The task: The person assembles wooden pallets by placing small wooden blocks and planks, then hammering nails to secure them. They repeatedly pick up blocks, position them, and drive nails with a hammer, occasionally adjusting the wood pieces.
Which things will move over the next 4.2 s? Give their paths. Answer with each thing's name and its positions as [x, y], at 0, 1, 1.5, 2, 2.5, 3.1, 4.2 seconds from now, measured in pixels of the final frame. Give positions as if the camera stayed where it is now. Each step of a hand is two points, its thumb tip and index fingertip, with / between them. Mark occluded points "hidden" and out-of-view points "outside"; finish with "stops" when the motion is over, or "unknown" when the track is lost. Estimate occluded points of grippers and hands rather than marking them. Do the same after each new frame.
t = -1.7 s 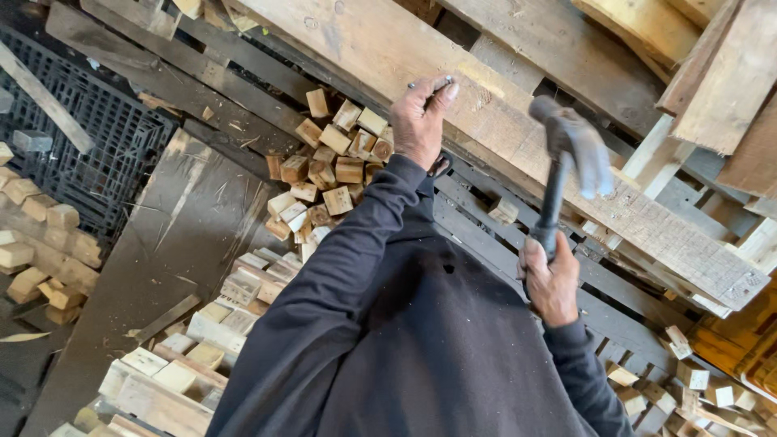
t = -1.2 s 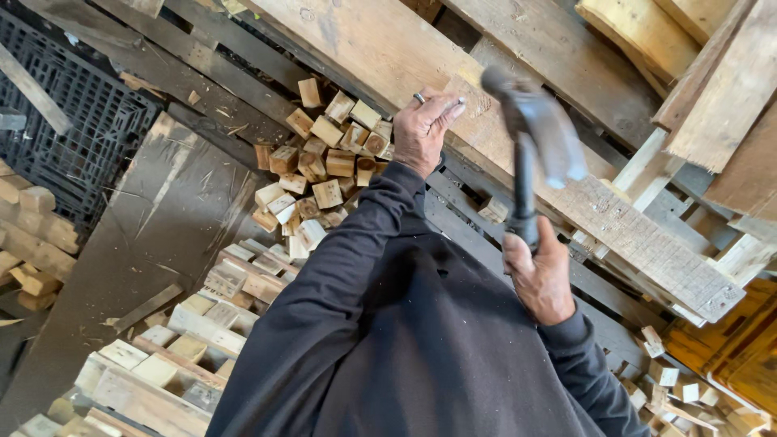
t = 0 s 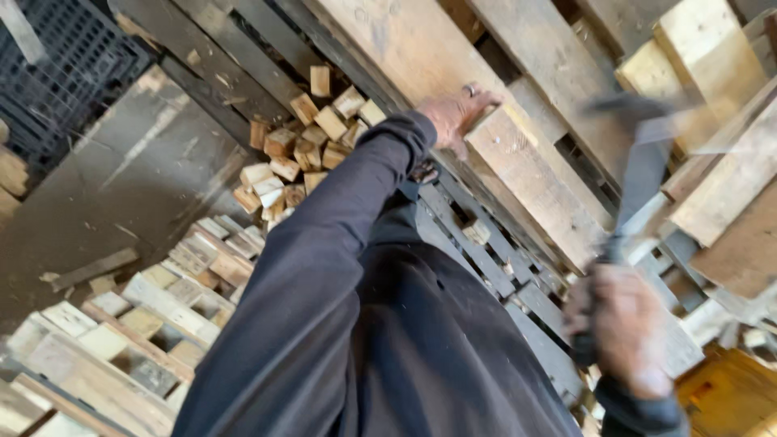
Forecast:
claw hammer with black grip: [625, 218] [513, 211] [656, 178] [747, 214] stops
plank with three blocks nailed on: [568, 225] [568, 225] [568, 225] [637, 283] outside [461, 431] outside
left hand: [470, 163]/[504, 103] [460, 160]/[497, 97] [447, 179]/[486, 120] [528, 139]/[534, 99] outside [497, 334]/[508, 309] outside
right hand: [603, 271]/[585, 272] [511, 257]/[509, 267] [627, 238]/[638, 231] [578, 289]/[652, 255] outside outside outside

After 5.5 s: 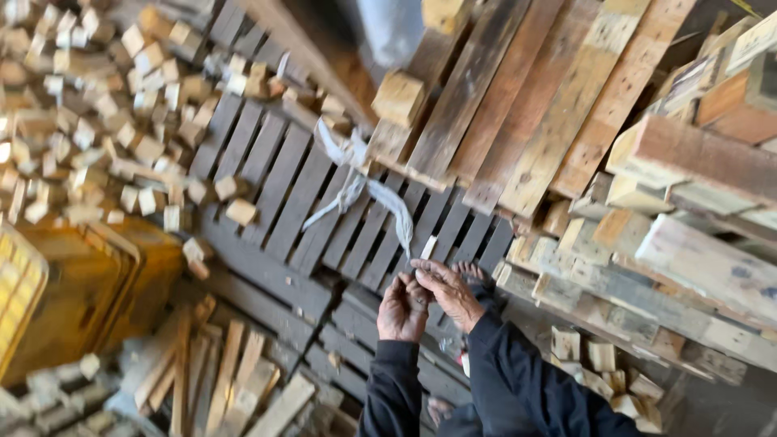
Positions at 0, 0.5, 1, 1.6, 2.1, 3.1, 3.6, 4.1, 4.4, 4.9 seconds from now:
handful of nails: [410, 277] hidden hidden outside outside hidden hidden hidden hidden hidden
right hand: [421, 274]/[411, 267] outside outside outside outside outside unknown

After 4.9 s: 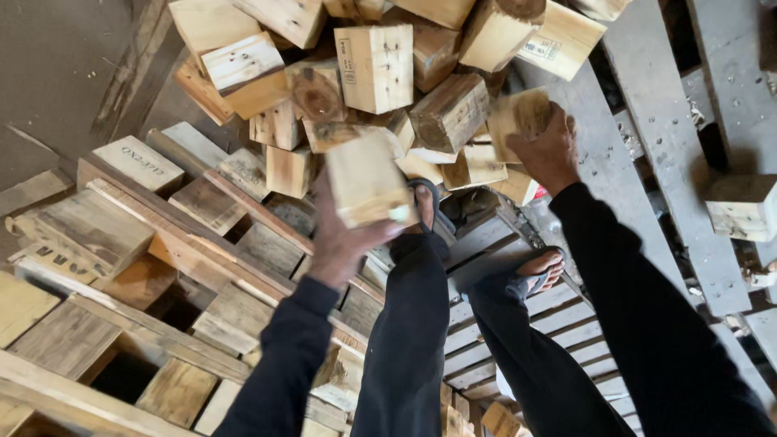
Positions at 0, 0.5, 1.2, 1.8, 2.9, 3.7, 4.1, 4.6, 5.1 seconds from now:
pale yellow wooden block: [367, 180] [468, 138] hidden hidden hidden hidden hidden hidden hidden
speckled grey-beige wooden block: [520, 121] [539, 158] hidden hidden hidden hidden hidden hidden hidden
brownish stamped wooden block: [474, 168] [756, 240] hidden hidden hidden hidden hidden hidden hidden
left hand: [409, 216]/[347, 138] [533, 197]/[442, 109] unknown
right hand: [490, 128]/[544, 78] [492, 156]/[542, 134] unknown

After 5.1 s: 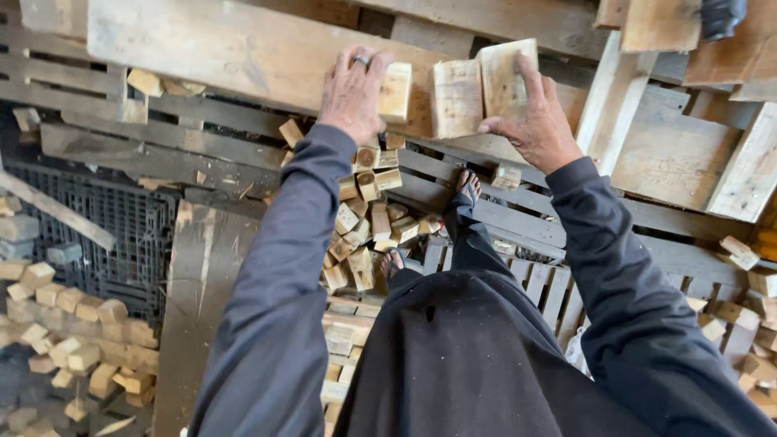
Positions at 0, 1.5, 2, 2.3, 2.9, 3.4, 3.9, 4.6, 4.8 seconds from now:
pale yellow wooden block: [388, 91] [376, 102] stops
speckled grey-beige wooden block: [507, 80] [700, 164] [688, 170] [684, 177] [684, 174] [680, 164] [689, 164] [679, 174] [679, 172]
brownish stamped wooden block: [456, 98] [529, 145] [546, 125] [521, 145] [533, 122] [526, 129] [538, 132] [550, 146] [543, 145]
left hand: [377, 123]/[388, 57] [538, 172]/[527, 125] [531, 161]/[533, 77] [498, 174]/[511, 108] [509, 92]/[510, 140] [516, 147]/[474, 94] [516, 164]/[541, 104] [528, 180]/[564, 94] [511, 183]/[517, 84]
right hand: [483, 134]/[525, 56] [703, 213]/[715, 156] [695, 216]/[707, 164] [693, 223]/[711, 168] [690, 224]/[717, 161] [690, 195]/[712, 148] [688, 187]/[713, 140] [695, 207]/[714, 159] [694, 207]/[715, 148]

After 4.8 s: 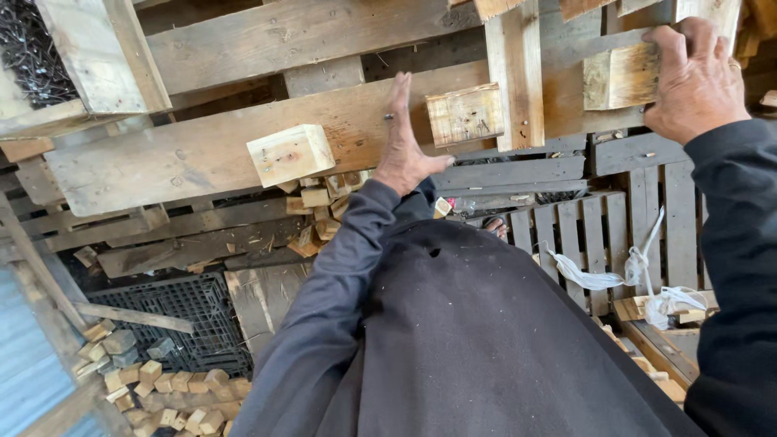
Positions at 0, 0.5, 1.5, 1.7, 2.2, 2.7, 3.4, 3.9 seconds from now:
speckled grey-beige wooden block: [623, 76] [622, 73] [669, 58] stops
long brown plank: outside outside outside outside outside outside outside [450, 48]
left hand: [455, 161]/[409, 73] [463, 151]/[428, 77] [325, 187]/[291, 114] [350, 143]/[283, 64] outside outside [431, 60]/[346, 19] [454, 150]/[395, 75]
right hand: [661, 102]/[652, 34] [656, 97]/[655, 37] outside outside outside outside [423, 216]/[443, 144] [412, 263]/[420, 229]

